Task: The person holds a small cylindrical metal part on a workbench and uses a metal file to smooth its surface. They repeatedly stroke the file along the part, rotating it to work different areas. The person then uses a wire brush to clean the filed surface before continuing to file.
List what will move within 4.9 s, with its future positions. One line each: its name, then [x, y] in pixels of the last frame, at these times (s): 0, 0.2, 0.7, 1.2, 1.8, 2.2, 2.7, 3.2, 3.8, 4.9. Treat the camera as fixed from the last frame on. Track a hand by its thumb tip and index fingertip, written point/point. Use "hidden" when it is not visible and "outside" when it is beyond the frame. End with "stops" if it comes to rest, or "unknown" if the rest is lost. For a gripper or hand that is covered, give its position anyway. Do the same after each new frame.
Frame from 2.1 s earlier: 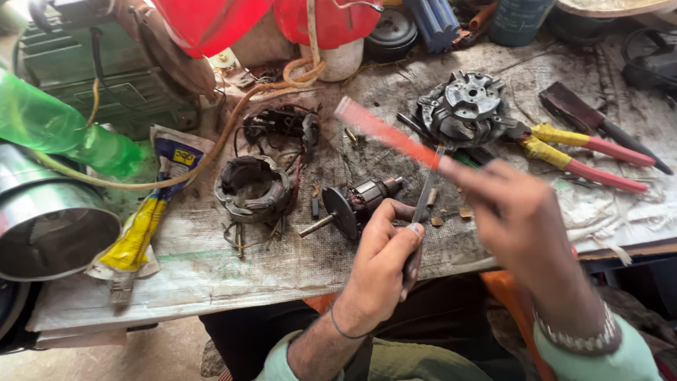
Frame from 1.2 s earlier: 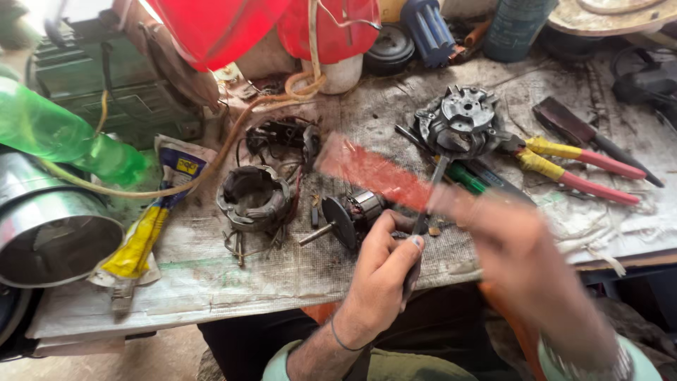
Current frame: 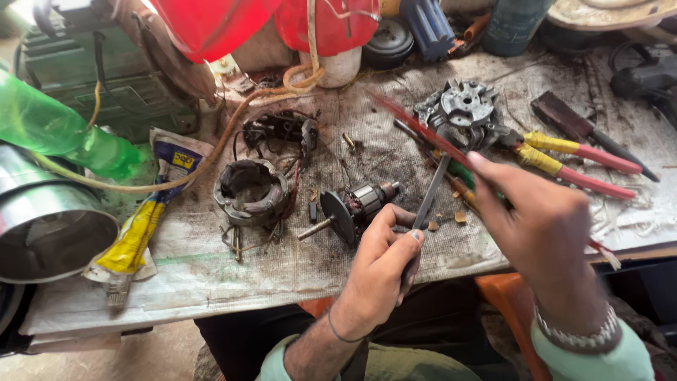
red hacksaw blade: [450, 149] [433, 179] [430, 196] [442, 156] [453, 183] [449, 170] [446, 179] [429, 196] [446, 156] [456, 176]
right hand: [477, 191]/[478, 168] [462, 206]/[451, 175] [457, 217]/[466, 205] [461, 181]/[475, 181] [471, 189]/[484, 192] [467, 187]/[482, 188] [478, 202]/[487, 203] [457, 213]/[466, 209] [465, 185]/[478, 190] [472, 189]/[486, 191]

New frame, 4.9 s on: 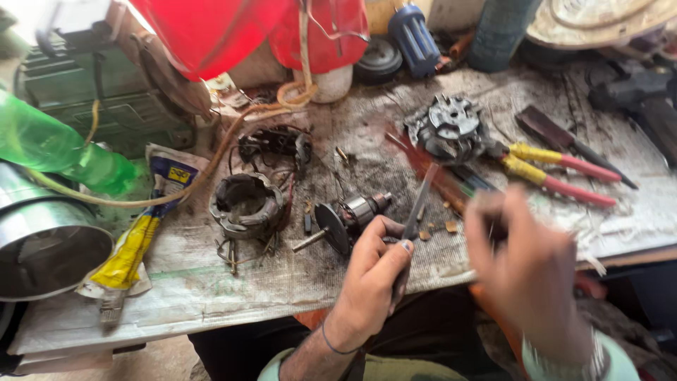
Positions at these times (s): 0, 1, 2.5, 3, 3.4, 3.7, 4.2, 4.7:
red hacksaw blade: [446, 186] [436, 181] [485, 145] [424, 207] [430, 202] [439, 192] [435, 189] [430, 187]
flat metal file: [414, 220] [418, 222] [432, 220] [414, 218] stops
left hand: [408, 242]/[409, 241] [410, 242]/[408, 248] [419, 242]/[430, 238] [407, 240]/[408, 239] stops
right hand: [463, 199]/[476, 201] [453, 213]/[467, 210] [505, 193]/[492, 192] [452, 227]/[458, 223] [438, 218]/[451, 217] [456, 213]/[467, 213] [448, 215]/[460, 213] [443, 216]/[456, 215]

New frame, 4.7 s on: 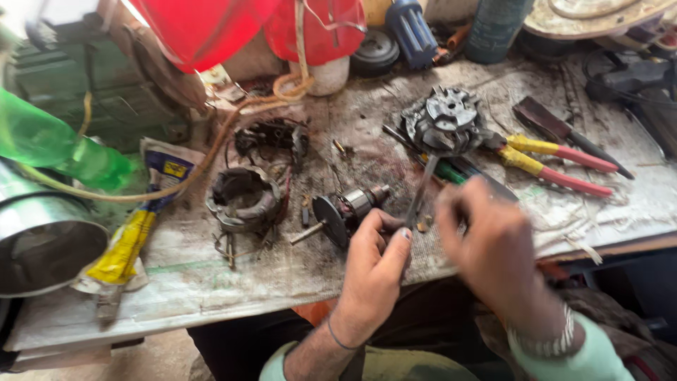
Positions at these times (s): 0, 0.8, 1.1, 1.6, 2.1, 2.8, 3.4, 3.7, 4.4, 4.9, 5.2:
red hacksaw blade: [427, 180] [434, 171] [421, 194] [412, 193] [414, 192] [447, 154] [393, 206] [412, 193] [396, 214] [445, 163] [440, 175]
right hand: [441, 209]/[453, 208] [443, 197]/[457, 199] [440, 208]/[451, 209] [442, 214]/[436, 201] [449, 213]/[438, 204] [466, 187]/[467, 184] [427, 215]/[426, 202] [446, 213]/[445, 202] [431, 231]/[425, 216] [462, 187]/[466, 175] [452, 190]/[454, 181]

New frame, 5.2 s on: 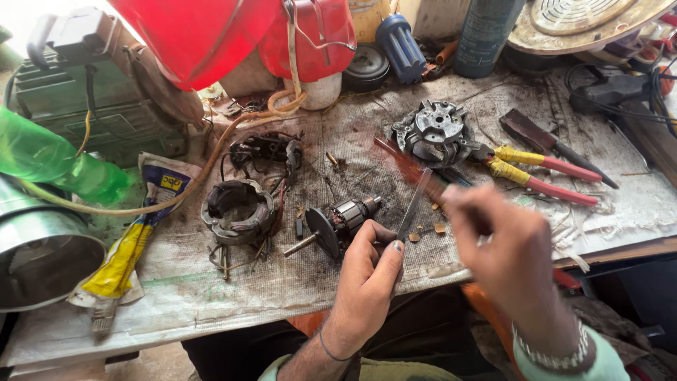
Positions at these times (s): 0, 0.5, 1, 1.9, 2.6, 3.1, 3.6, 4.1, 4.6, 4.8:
red hacksaw blade: [432, 185] [398, 219] [407, 224] [428, 195] [430, 189] [396, 214] [467, 154] [397, 219] [410, 203] [447, 170]
right hand: [444, 199]/[446, 191] [428, 238]/[422, 224] [437, 246]/[432, 230] [446, 216]/[453, 210] [454, 213]/[457, 205] [430, 223]/[428, 212] [482, 183]/[490, 174] [427, 240]/[422, 226] [440, 223]/[442, 209] [467, 202]/[474, 192]

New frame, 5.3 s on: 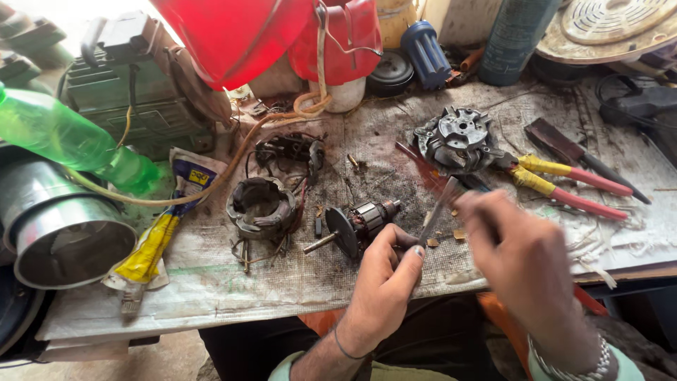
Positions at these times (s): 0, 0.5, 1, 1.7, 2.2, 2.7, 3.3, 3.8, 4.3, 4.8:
red hacksaw blade: [444, 190] [414, 221] [450, 199] [436, 196] [415, 220] [429, 207] [465, 187] [447, 184] [419, 220] [473, 170]
flat metal file: [427, 230] [432, 228] [436, 225] [434, 226] [440, 218] [436, 227] [435, 226] [429, 224] [438, 224] [435, 225]
right hand: [469, 217]/[473, 214] [453, 247]/[447, 228] [472, 226]/[471, 215] [460, 227]/[465, 216] [445, 240]/[447, 223] [461, 232]/[454, 219] [483, 211]/[489, 200] [470, 216]/[473, 206] [458, 244]/[451, 224] [493, 201]/[499, 189]

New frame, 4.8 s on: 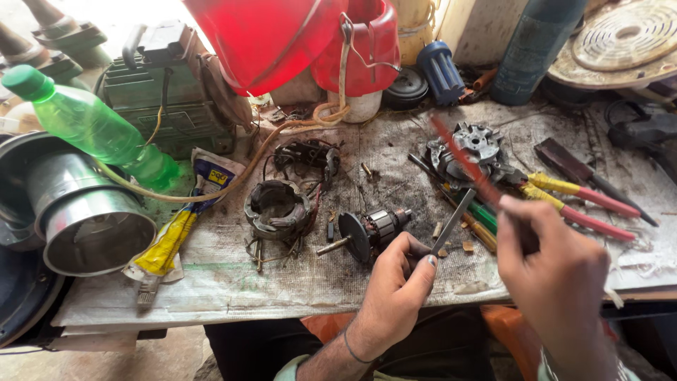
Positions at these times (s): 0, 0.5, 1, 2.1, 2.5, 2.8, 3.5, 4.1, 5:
red hacksaw blade: [482, 185] [434, 216] [416, 238] [451, 211] [428, 224] [433, 221] [459, 199] [455, 201] [474, 188]
right hand: [501, 217]/[507, 205] [459, 247]/[461, 234] [447, 262]/[449, 248] [469, 239]/[470, 223] [457, 251]/[454, 238] [460, 250]/[458, 237] [479, 231]/[480, 223] [475, 232]/[476, 220] [491, 225]/[497, 214]

